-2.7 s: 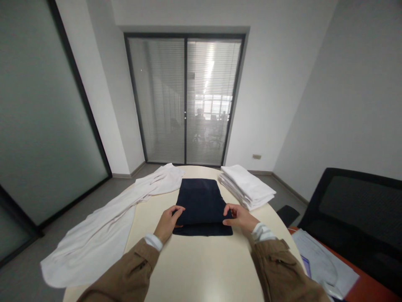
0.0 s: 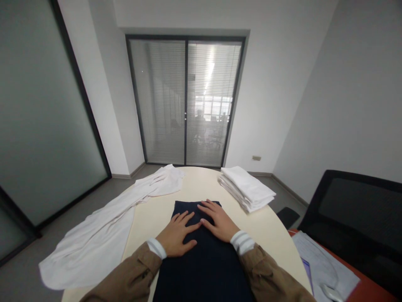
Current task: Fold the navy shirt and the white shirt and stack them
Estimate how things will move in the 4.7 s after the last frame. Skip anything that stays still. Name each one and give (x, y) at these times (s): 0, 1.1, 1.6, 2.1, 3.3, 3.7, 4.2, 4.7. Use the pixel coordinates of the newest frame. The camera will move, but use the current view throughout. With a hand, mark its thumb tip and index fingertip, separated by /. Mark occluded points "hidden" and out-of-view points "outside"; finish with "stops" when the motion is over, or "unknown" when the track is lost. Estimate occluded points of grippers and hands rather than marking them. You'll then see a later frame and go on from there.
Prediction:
left hand: (194, 245)/(202, 224) (196, 220)/(197, 207) (187, 212)/(182, 203) (196, 224)/(195, 208) (196, 226)/(198, 211) (189, 215)/(187, 205) (192, 220)/(191, 207) (182, 211)/(180, 202)
right hand: (201, 222)/(197, 208) (198, 215)/(198, 203) (209, 209)/(213, 200) (201, 219)/(203, 205) (203, 220)/(201, 208) (210, 212)/(213, 202) (205, 216)/(209, 204) (213, 210)/(215, 201)

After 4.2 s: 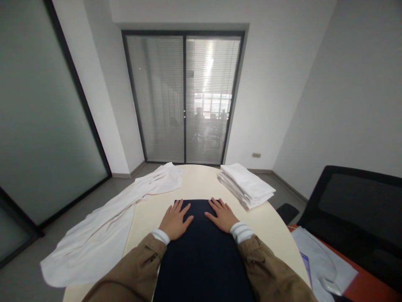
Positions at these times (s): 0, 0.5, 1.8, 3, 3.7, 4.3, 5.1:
navy shirt: (200, 248) (201, 247) (201, 244) (201, 229) (203, 216) stops
left hand: (192, 217)/(190, 204) (182, 209)/(180, 200) (198, 225)/(198, 208) (195, 250)/(199, 215) (206, 251)/(202, 217) (206, 254)/(201, 219) (203, 257)/(198, 223)
right hand: (205, 213)/(209, 201) (212, 208)/(215, 198) (203, 225)/(202, 208) (200, 250)/(201, 211) (201, 235)/(198, 210) (220, 262)/(207, 212) (221, 256)/(207, 213)

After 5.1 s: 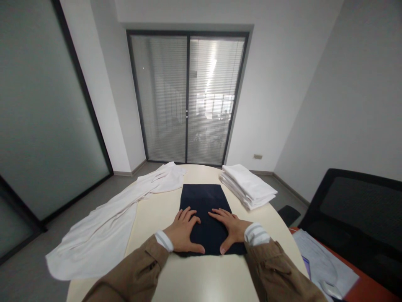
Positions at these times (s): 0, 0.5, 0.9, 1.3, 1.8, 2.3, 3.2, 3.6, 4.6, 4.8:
navy shirt: (205, 217) (204, 217) (205, 218) (205, 223) (204, 235) (204, 234) (204, 227) (203, 232) (205, 224) (206, 225)
left hand: (205, 256)/(201, 223) (201, 244)/(199, 213) (190, 215)/(186, 202) (186, 211)/(186, 200) (186, 207)/(178, 198) (186, 208)/(186, 199) (185, 208)/(186, 194) (182, 220)/(191, 206) (187, 212)/(186, 205) (186, 209)/(184, 205)
right hand: (223, 255)/(209, 213) (226, 260)/(210, 213) (213, 231)/(210, 211) (213, 232)/(210, 218) (212, 225)/(208, 217) (222, 206)/(224, 205) (220, 209)/(217, 200) (221, 213)/(217, 203) (223, 210)/(220, 204) (224, 208)/(220, 204)

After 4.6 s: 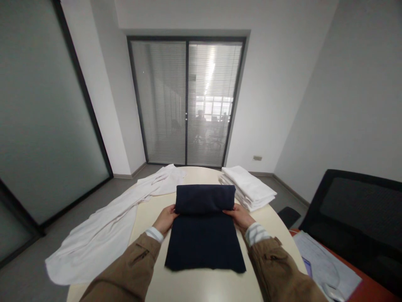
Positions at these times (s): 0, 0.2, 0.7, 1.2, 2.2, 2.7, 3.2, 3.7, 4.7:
navy shirt: (204, 226) (205, 227) (205, 229) (205, 229) (205, 230) (202, 230) (201, 226) (201, 219) (200, 219)
left hand: (186, 214)/(186, 207) (186, 212)/(184, 207) (183, 206)/(179, 203) (184, 204)/(184, 202) (205, 236)/(208, 213) (204, 237)/(204, 211) (200, 223)/(202, 208) (196, 213)/(196, 203) (205, 229)/(201, 206)
right hand: (222, 212)/(219, 206) (222, 209)/(219, 205) (222, 211)/(222, 207) (222, 212)/(223, 212) (221, 209)/(223, 212) (198, 222)/(196, 208) (201, 216)/(201, 205) (202, 207)/(204, 199) (202, 208)/(205, 200)

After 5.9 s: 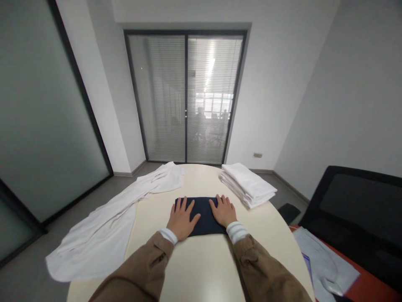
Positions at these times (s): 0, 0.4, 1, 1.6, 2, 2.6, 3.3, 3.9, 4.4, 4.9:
navy shirt: (200, 216) (200, 216) (201, 216) (201, 215) (201, 215) (201, 212) (205, 206) (204, 204) (205, 203) (205, 200)
left hand: (199, 215)/(194, 201) (192, 208)/(183, 199) (183, 205)/(181, 198) (184, 201)/(177, 192) (184, 199)/(180, 194) (183, 196)/(181, 192) (193, 204)/(185, 194) (186, 199)/(185, 195) (194, 209)/(186, 195) (192, 202)/(185, 194)

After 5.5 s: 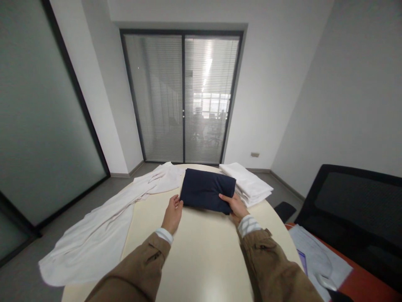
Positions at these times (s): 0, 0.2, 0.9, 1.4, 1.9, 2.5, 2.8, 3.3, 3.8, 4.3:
navy shirt: (208, 190) (213, 185) (243, 160) (245, 172) stops
white shirt: (111, 218) (111, 218) (111, 218) (111, 218) (111, 218) (111, 218) (111, 218) (111, 218) (111, 218) (126, 213)
left hand: (182, 200)/(179, 195) (188, 209)/(185, 198) (186, 210)/(188, 201) (187, 211)/(188, 202) (187, 211)/(188, 202) (187, 212)/(188, 203) (187, 212)/(189, 203) (181, 207)/(183, 199) (156, 200)/(147, 193) (165, 202)/(159, 200)
right hand: (220, 195)/(220, 186) (222, 189)/(224, 180) (246, 167)/(251, 163) (251, 178)/(260, 175) unknown

